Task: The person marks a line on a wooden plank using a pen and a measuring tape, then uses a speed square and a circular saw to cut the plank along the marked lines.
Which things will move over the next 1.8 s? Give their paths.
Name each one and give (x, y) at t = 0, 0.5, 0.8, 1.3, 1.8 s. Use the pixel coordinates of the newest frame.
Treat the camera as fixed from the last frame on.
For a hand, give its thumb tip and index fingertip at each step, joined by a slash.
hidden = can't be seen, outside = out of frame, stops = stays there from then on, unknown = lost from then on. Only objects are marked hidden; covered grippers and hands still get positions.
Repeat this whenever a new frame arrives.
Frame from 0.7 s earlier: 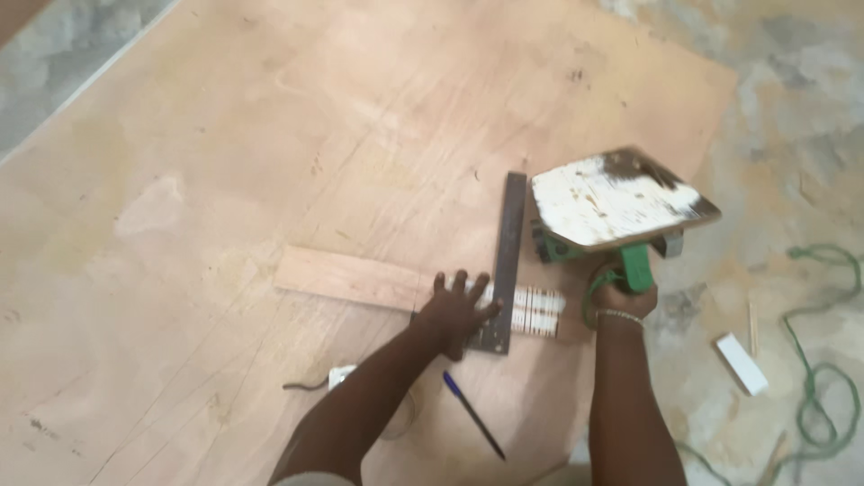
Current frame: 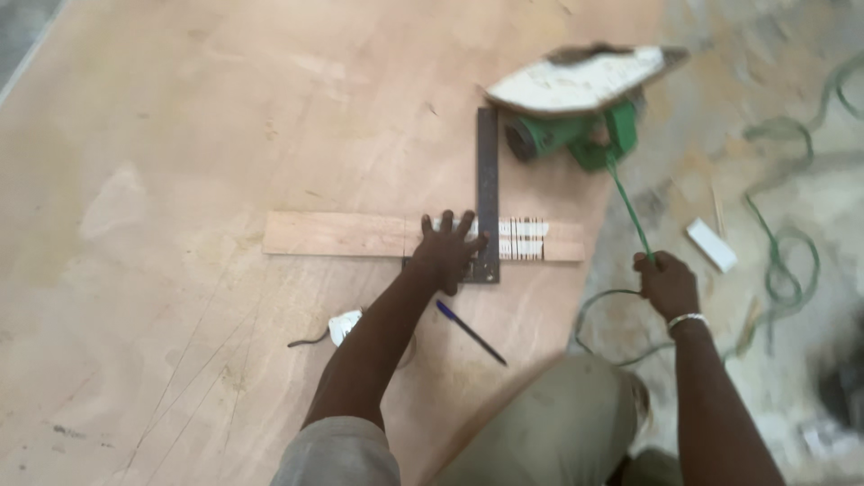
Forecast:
green power cord: (645, 250) (664, 282) (642, 252) (627, 275) (627, 275)
pen with blue cap: (471, 332) (471, 332) (471, 332) (453, 291) (457, 312)
wooden plank with white markings: (421, 236) (448, 224) (448, 217) stops
dark metal try square: (487, 203) (530, 196) (534, 189) stops
left hand: (457, 281)/(488, 233) (475, 267)/(505, 228) (471, 267)/(504, 219) (469, 269)/(512, 228) (469, 258)/(505, 219)
right hand: (638, 257)/(635, 266) (657, 286)/(662, 285) (612, 266)/(625, 255) (459, 314)/(458, 299) (468, 325)/(475, 314)

